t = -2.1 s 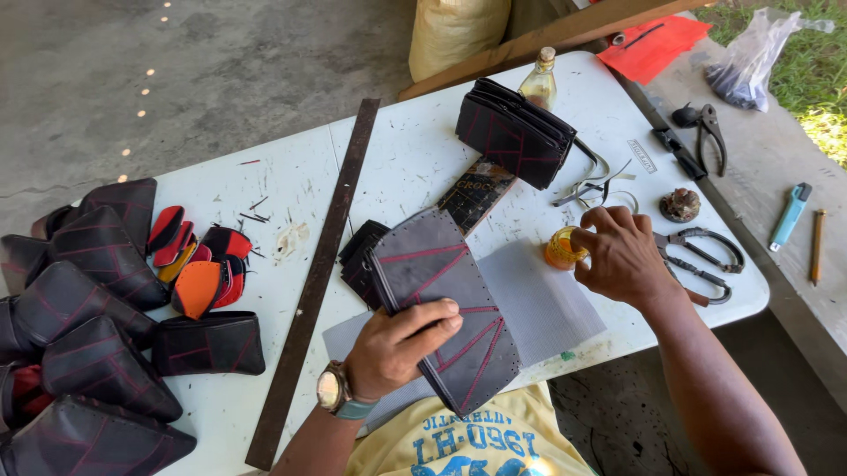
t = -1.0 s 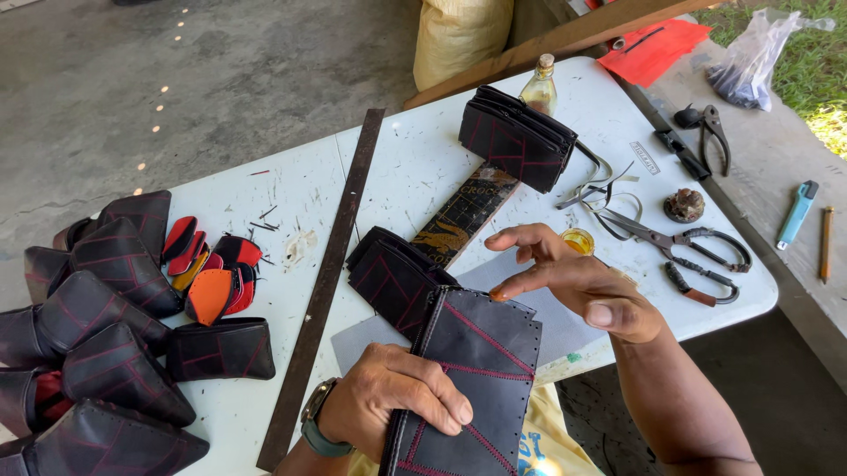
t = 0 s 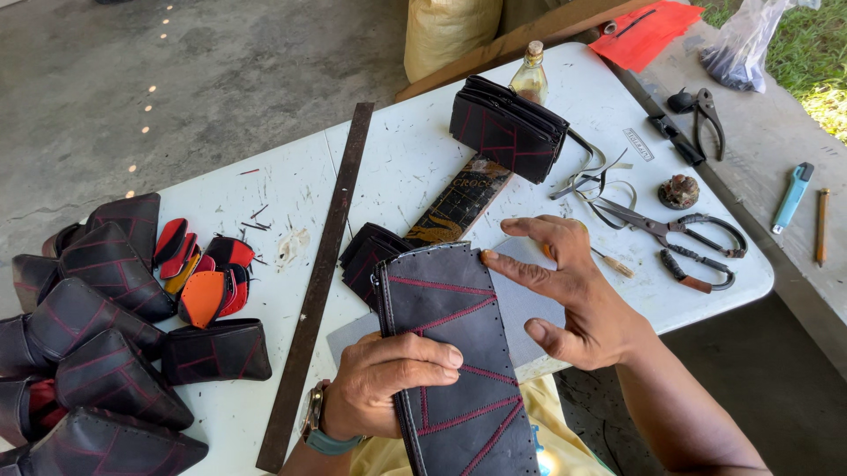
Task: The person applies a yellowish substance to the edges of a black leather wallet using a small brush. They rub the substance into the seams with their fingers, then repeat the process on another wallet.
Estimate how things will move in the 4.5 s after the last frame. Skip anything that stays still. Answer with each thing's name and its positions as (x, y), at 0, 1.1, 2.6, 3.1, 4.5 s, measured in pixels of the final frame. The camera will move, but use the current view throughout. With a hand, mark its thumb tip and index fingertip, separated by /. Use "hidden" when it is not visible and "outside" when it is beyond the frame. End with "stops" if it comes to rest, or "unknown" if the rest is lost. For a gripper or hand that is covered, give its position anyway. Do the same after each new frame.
black leather wallet with red stitching: (453, 364) (458, 319) (442, 308) (441, 299) (417, 277)
left hand: (457, 413)/(447, 376) (471, 361)/(472, 340) (449, 339)/(450, 316) (460, 344)/(462, 327) (437, 325)/(449, 304)
right hand: (529, 332)/(492, 258) (572, 279)/(579, 246) (557, 286)/(553, 255) (572, 251)/(567, 229) (555, 259)/(562, 230)

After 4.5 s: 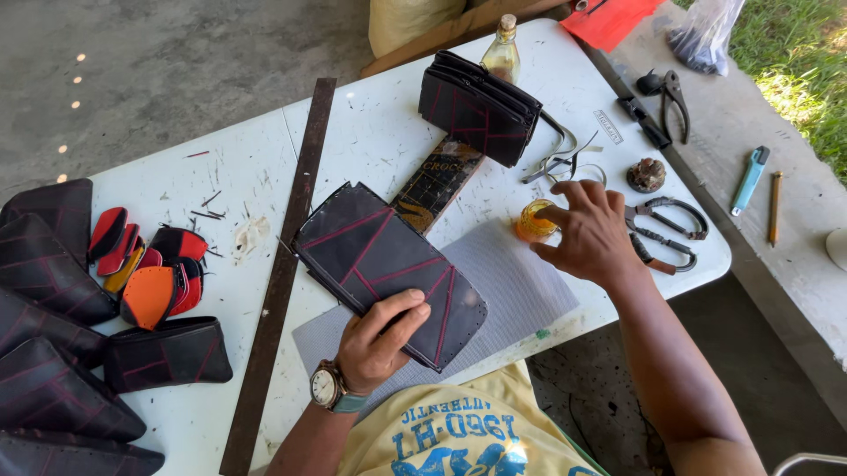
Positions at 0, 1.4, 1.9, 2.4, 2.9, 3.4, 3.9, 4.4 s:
black leather wallet with red stitching: (392, 275) (390, 268) (389, 291) (389, 313) (380, 285) (332, 253) (372, 241) (368, 234)
left hand: (413, 323)/(425, 304) (445, 344)/(417, 303) (399, 338)/(378, 314) (387, 367)/(367, 347) (391, 351)/(366, 326) (393, 300)/(376, 286) (418, 292)/(411, 275) (424, 284)/(407, 262)
right hand: (533, 250)/(540, 220) (516, 330)/(480, 274) (557, 348)/(512, 293) (499, 406)/(451, 320) (491, 412)/(444, 358) (545, 245)/(542, 215) (550, 241)/(548, 219) (555, 255)/(552, 223)

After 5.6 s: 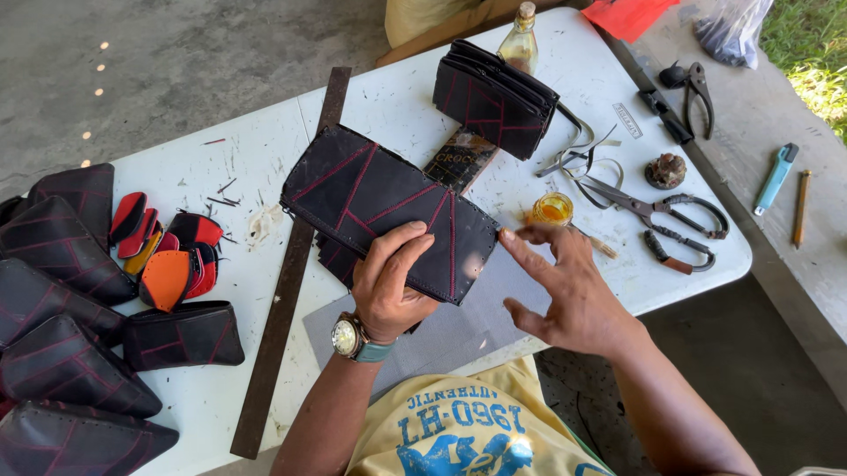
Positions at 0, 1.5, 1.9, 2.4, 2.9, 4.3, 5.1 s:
black leather wallet with red stitching: (389, 214) (390, 207) (440, 240) (432, 305) (453, 326) (443, 309) (452, 281)
left hand: (447, 262)/(424, 234) (432, 259)/(433, 228) (397, 259)/(402, 232) (447, 272)/(467, 242) (474, 300)/(494, 276) (455, 277)/(469, 241) (440, 287)/(439, 242)
right hand: (507, 316)/(497, 244) (502, 317)/(484, 278) (555, 242)/(562, 213) (585, 267)/(573, 235) (553, 288)/(525, 247) (574, 265)/(571, 241) (570, 243)/(572, 209)

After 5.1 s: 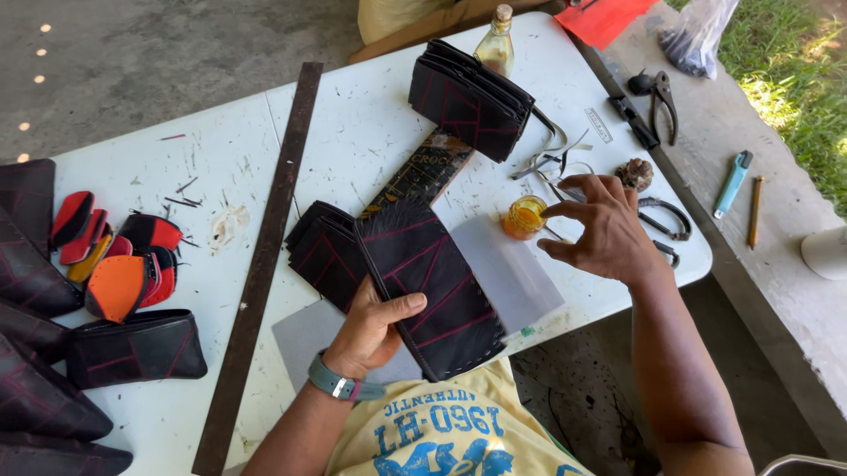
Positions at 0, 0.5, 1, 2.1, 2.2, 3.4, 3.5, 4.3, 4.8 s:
black leather wallet with red stitching: (430, 291) (422, 297) (441, 318) (427, 298) (427, 295) (399, 272) (401, 270) (402, 250) (370, 237)
left hand: (419, 297)/(417, 250) (414, 302)/(414, 252) (433, 318)/(439, 271) (421, 298)/(423, 247) (420, 298)/(422, 245) (413, 306)/(409, 269) (412, 305)/(404, 270) (411, 280)/(395, 241) (388, 268)/(368, 235)
right hand: (546, 252)/(547, 218) (545, 262)/(546, 226) (541, 295)/(512, 238) (515, 317)/(485, 273) (512, 321)/(483, 284) (540, 242)/(539, 218) (542, 237)/(542, 221) (504, 311)/(467, 250) (499, 324)/(475, 276)

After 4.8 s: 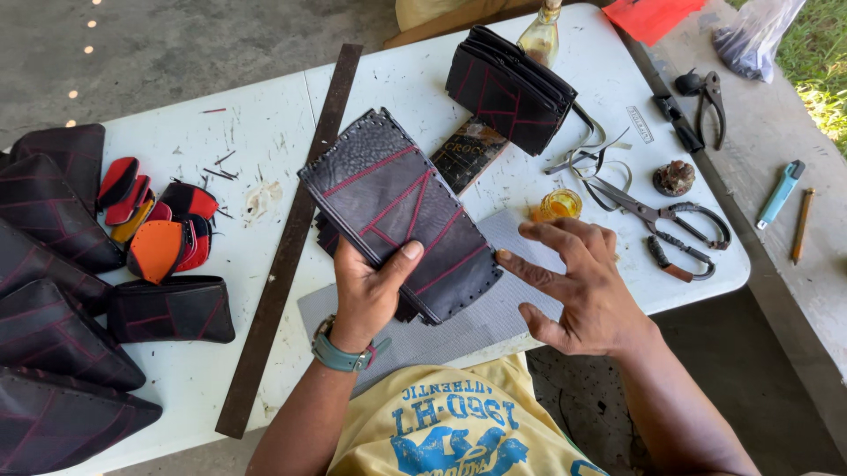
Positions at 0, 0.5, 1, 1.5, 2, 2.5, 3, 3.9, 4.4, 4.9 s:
black leather wallet with red stitching: (400, 216) (408, 210) (408, 191) (405, 190) (404, 188) (403, 187) (404, 189) (438, 206) (478, 147) (505, 103)
left hand: (416, 248)/(397, 213) (434, 259)/(419, 224) (430, 233)/(405, 197) (429, 234)/(404, 198) (427, 227)/(399, 188) (426, 223)/(395, 181) (425, 219)/(394, 176) (432, 227)/(441, 201) (473, 132)/(473, 123) (502, 94)/(505, 86)
right hand: (523, 312)/(503, 262) (550, 234)/(560, 209) (562, 303)/(549, 247) (534, 300)/(525, 236) (512, 314)/(490, 273) (504, 305)/(480, 268) (503, 309)/(478, 282) (523, 249)/(507, 216) (605, 218)/(659, 160) (608, 264)/(648, 193)

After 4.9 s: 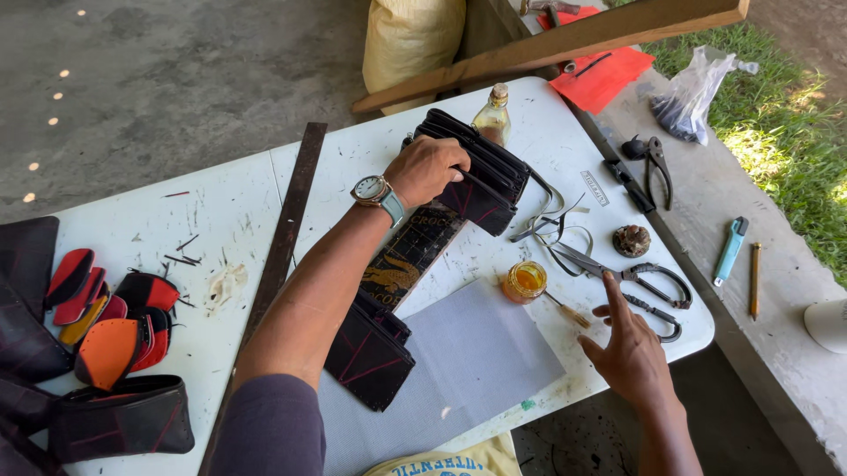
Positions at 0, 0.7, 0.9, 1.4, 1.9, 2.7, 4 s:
black leather wallet with red stitching: (365, 354) (365, 354) (351, 349) (324, 371) (407, 399) (421, 431) (417, 404)
small applicator brush with wooden handle: (568, 311) (582, 308) (614, 301) (552, 269) (610, 304) (522, 347) (547, 286)
left hand: (462, 177)/(464, 170) (395, 307)/(414, 279) (359, 375)/(395, 321) (348, 376)/(340, 366) (396, 352)/(398, 313) (422, 380)/(436, 341) (411, 372)/(408, 348)
right hand: (580, 341)/(611, 270) (590, 318)/(602, 276) (610, 299)/(642, 260) (550, 273)/(555, 224) (611, 308)/(654, 268) (532, 350)/(567, 305) (549, 283)/(553, 254)

